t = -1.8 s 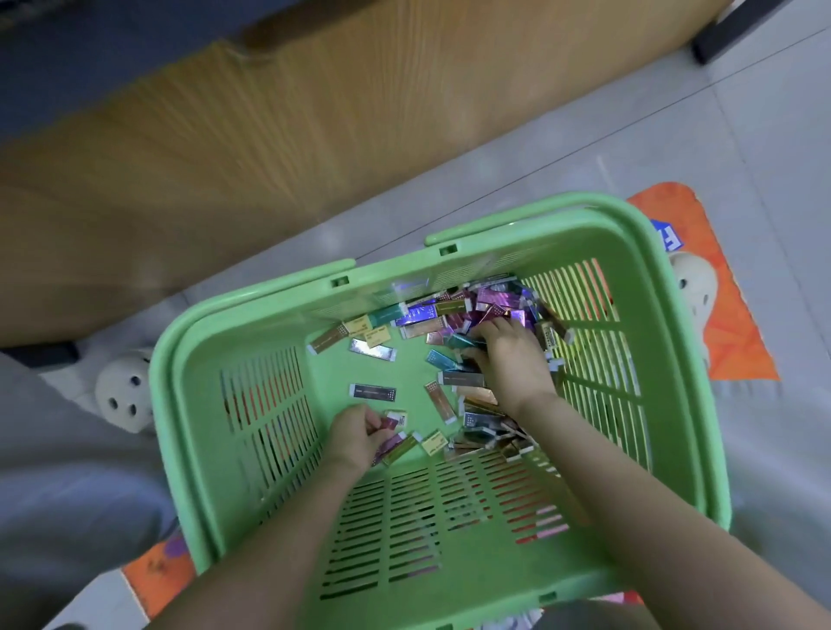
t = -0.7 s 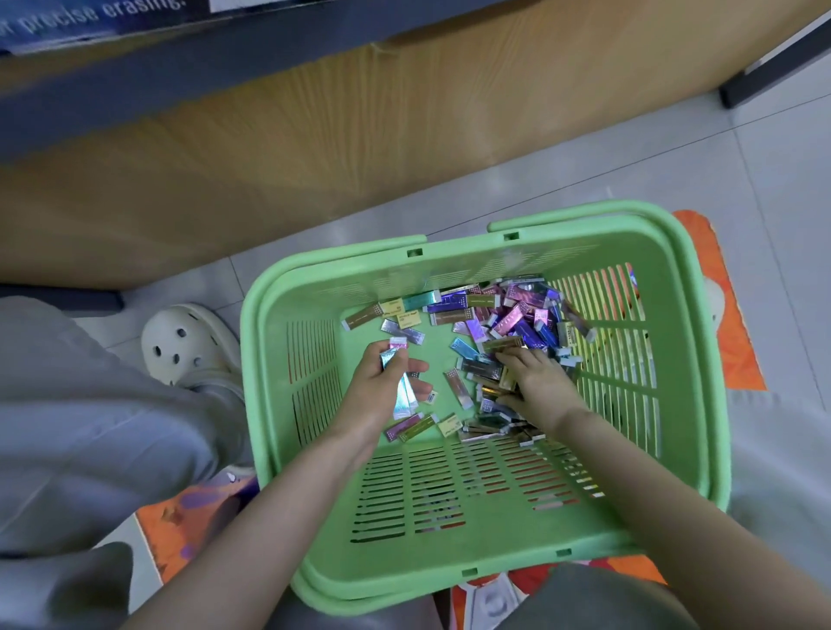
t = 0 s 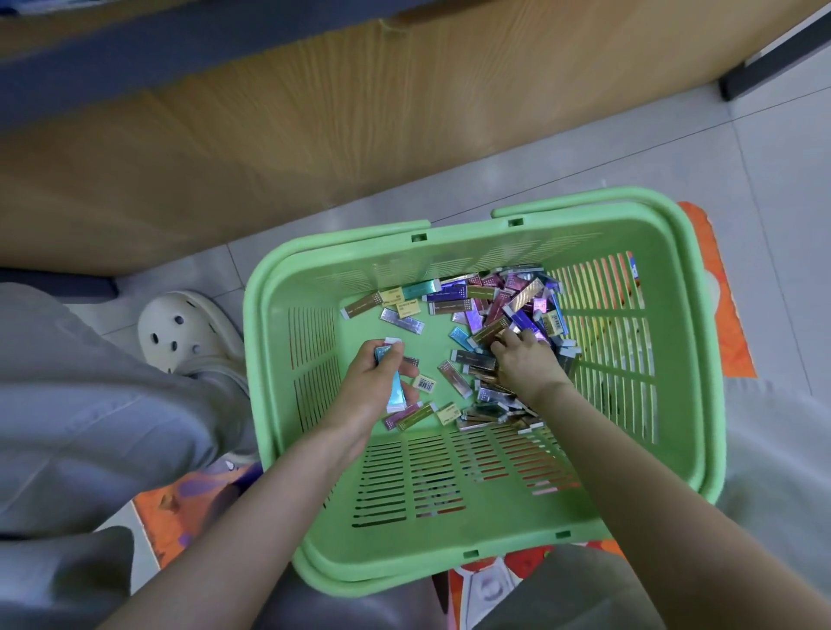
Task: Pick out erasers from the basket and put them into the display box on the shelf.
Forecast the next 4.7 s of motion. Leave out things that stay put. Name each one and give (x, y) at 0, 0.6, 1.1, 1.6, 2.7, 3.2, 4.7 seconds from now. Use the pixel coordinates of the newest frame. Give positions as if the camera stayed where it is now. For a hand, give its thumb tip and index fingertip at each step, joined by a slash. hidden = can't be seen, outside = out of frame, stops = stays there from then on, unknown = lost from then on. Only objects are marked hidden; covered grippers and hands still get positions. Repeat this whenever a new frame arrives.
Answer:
pink slim eraser: hidden hidden (498, 356) hidden (455, 330) hidden hidden
teal slim eraser: (393, 387) (415, 380) (392, 385) (398, 403) (389, 304) hidden hidden
small yellow eraser: hidden (441, 351) (407, 368) (415, 386) (298, 310) hidden hidden
left hand: (400, 341)/(408, 344) (422, 339)/(433, 345) (402, 337)/(416, 344) (409, 355)/(425, 362) (363, 291)/(341, 276) unknown
right hand: (510, 363)/(498, 343) (415, 363)/(427, 323) (491, 376)/(497, 344) (510, 360)/(504, 345) (422, 347)/(415, 345) unknown

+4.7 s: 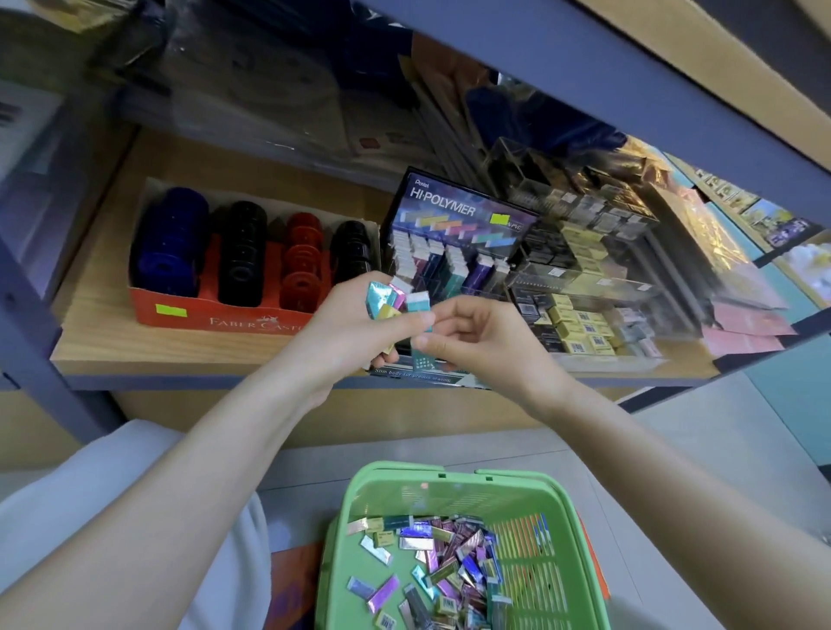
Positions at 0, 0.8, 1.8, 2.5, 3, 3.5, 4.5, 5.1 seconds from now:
teal slim eraser: (421, 327) (461, 275) (452, 283) (454, 293) stops
small yellow eraser: (388, 312) (390, 312) (421, 296) (544, 368) (625, 329) (614, 339) (611, 339) (652, 347)
pink slim eraser: (399, 291) hidden hidden hidden hidden hidden (562, 380) (568, 390)
teal slim eraser: (378, 297) (370, 337) (388, 311) (506, 356) (540, 378) (552, 385) (542, 399) (528, 375)
left hand: (434, 309)/(418, 302) (416, 286)/(413, 285) (419, 274)/(433, 277) (539, 330)/(540, 358) (571, 368)/(568, 384) (581, 378)/(578, 389) (563, 393)/(571, 383) (556, 379)/(550, 384)
right hand: (411, 342)/(413, 329) (466, 258)/(478, 253) (463, 267)/(459, 257) (538, 378)/(540, 351) (625, 336)/(622, 327) (628, 342)/(609, 323) (619, 332)/(614, 324) (578, 381)/(583, 369)

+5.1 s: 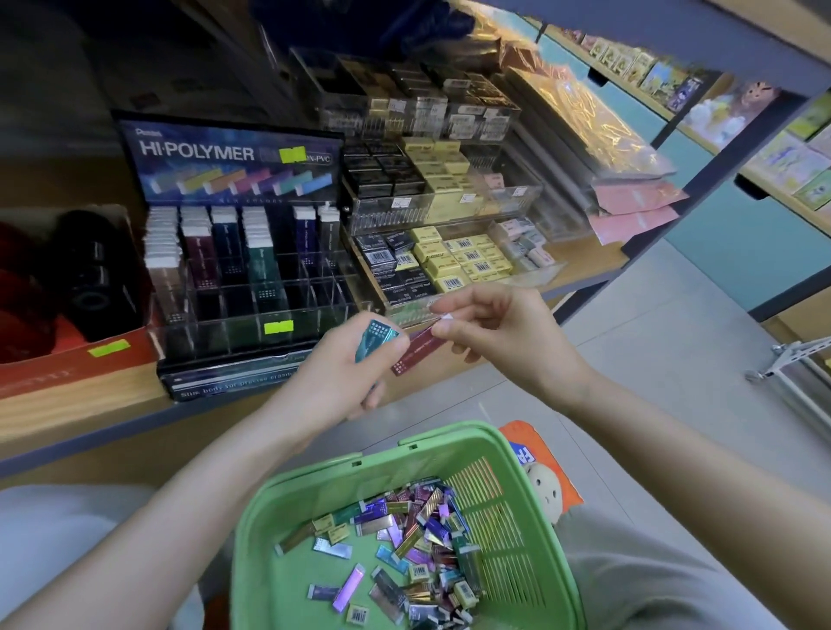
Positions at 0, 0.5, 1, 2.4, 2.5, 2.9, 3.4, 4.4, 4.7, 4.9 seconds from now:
pink slim eraser: (421, 346) (306, 235) (195, 226) (198, 248) (196, 247) (200, 253) stops
teal slim eraser: hidden hidden hidden (101, 276) (103, 274) (150, 293) (195, 346) (249, 259) (206, 262) (206, 262)
teal slim eraser: (375, 340) (260, 318) (123, 285) (95, 290) (96, 290) (133, 303) (166, 302) (161, 293) (200, 310) (228, 317)
left hand: (407, 336)/(406, 342) (272, 323)/(278, 312) (136, 302)/(114, 287) (116, 284)/(121, 257) (116, 277)/(124, 251) (164, 288)/(179, 275) (211, 294)/(187, 288) (170, 300)/(170, 262) (214, 315)/(167, 283) (218, 311)/(174, 286)
right hand: (431, 330)/(431, 315) (329, 226)/(328, 218) (209, 209)/(203, 199) (204, 252)/(194, 228) (206, 240)/(195, 217) (169, 290)/(165, 280) (193, 348)/(196, 345) (274, 251)/(263, 227) (234, 327)/(208, 307) (244, 342)/(228, 318)

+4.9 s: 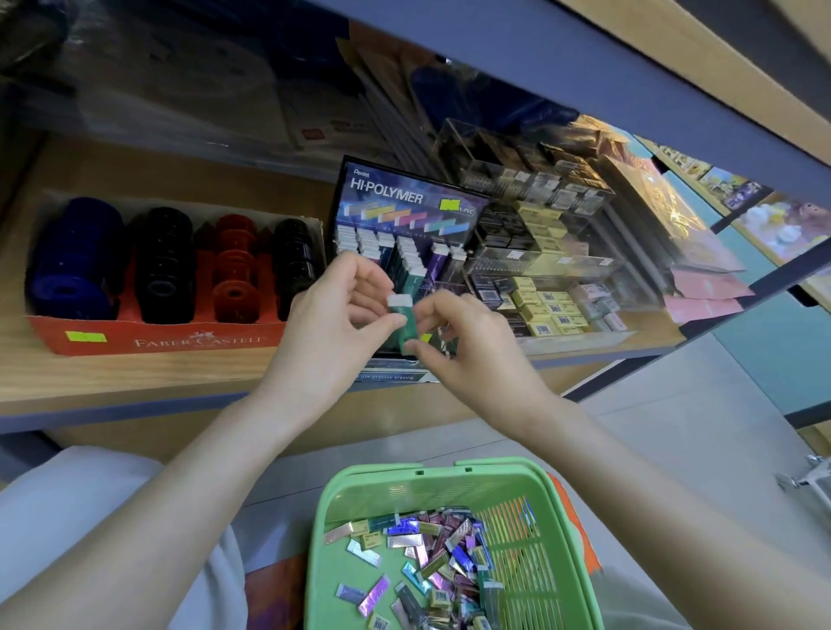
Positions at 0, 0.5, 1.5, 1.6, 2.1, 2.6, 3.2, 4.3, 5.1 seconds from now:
teal slim eraser: (404, 322) (439, 269) (410, 289) stops
bronze slim eraser: hidden hidden hidden hidden hidden hidden hidden (426, 610) (428, 566)
pink slim eraser: (373, 595) (373, 595) (373, 595) (373, 595) (373, 595) (379, 595) (387, 595) (393, 580) (383, 565)
left hand: (405, 317)/(392, 293) (397, 345)/(393, 329) (404, 398)/(411, 363) (415, 449)/(425, 420) (382, 499)/(392, 459) (432, 549)/(442, 531) (392, 598)/(378, 575) (393, 554)/(401, 560) (399, 570)/(400, 575)
right hand: (406, 343)/(406, 323) (448, 258)/(446, 249) (485, 350)/(483, 326) (505, 413)/(500, 400) (459, 580)/(454, 549) (428, 628)/(431, 587) (419, 605)/(423, 595) outside/(425, 598) (417, 569)/(426, 584)

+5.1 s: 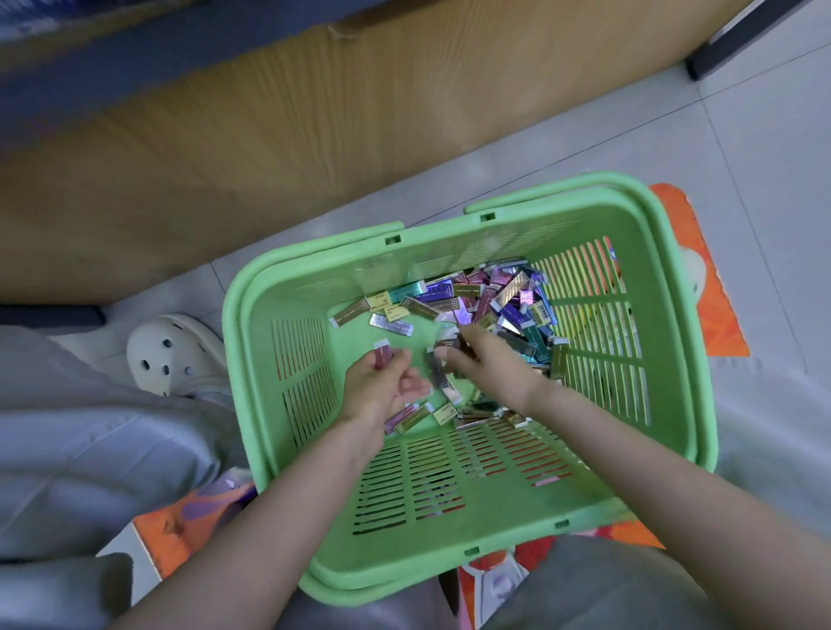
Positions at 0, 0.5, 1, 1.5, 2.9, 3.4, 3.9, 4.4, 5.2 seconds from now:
bronze slim eraser: (449, 346) (417, 349) (257, 353) hidden hidden hidden hidden hidden hidden
pink slim eraser: (383, 355) (377, 366) (156, 351) hidden hidden hidden hidden hidden hidden
silver slim eraser: hidden hidden (253, 387) outside hidden hidden hidden hidden hidden
small yellow eraser: hidden hidden (231, 403) outside hidden outside outside hidden hidden
left hand: (409, 355)/(412, 359) (410, 331)/(416, 328) (282, 289)/(313, 295) unknown
right hand: (434, 350)/(448, 364) (407, 360)/(397, 308) (334, 304)/(318, 281) unknown

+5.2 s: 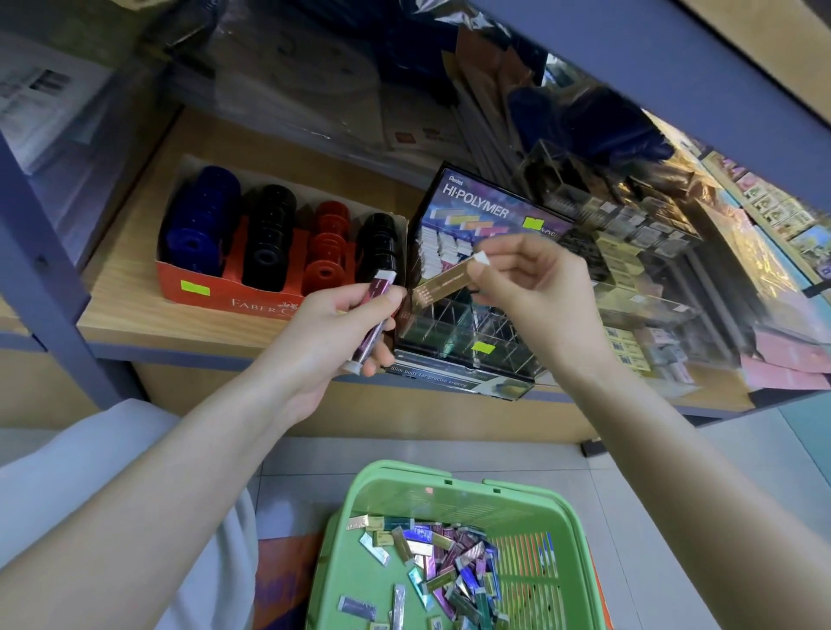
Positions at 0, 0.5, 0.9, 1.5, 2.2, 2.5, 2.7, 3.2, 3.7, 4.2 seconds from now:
bronze slim eraser: (448, 281) (427, 292) stops
pink slim eraser: (378, 291) (379, 285) (408, 295) (487, 257) (450, 271) stops
silver slim eraser: (366, 344) (374, 329) (374, 342) (380, 327) (389, 296) (394, 299) (396, 300) (455, 344) (570, 285) (534, 290)
small yellow eraser: hidden hidden hidden hidden hidden hidden hidden (408, 347) (429, 329) (456, 336)
left hand: (402, 291)/(411, 296) (385, 296)/(392, 301) (398, 287)/(417, 308) (393, 306)/(408, 293) (392, 296)/(407, 286) (381, 304)/(393, 304) (393, 300)/(398, 298) (468, 347)/(451, 327) (454, 336)/(454, 291) (461, 315)/(475, 329)
right hand: (472, 266)/(473, 253) (431, 286)/(427, 276) (428, 300)/(417, 276) (509, 252)/(513, 252) (454, 267)/(458, 252) (460, 255)/(458, 250) (446, 257)/(435, 265) (445, 371)/(456, 371) (562, 282)/(558, 290) (547, 276)/(544, 275)

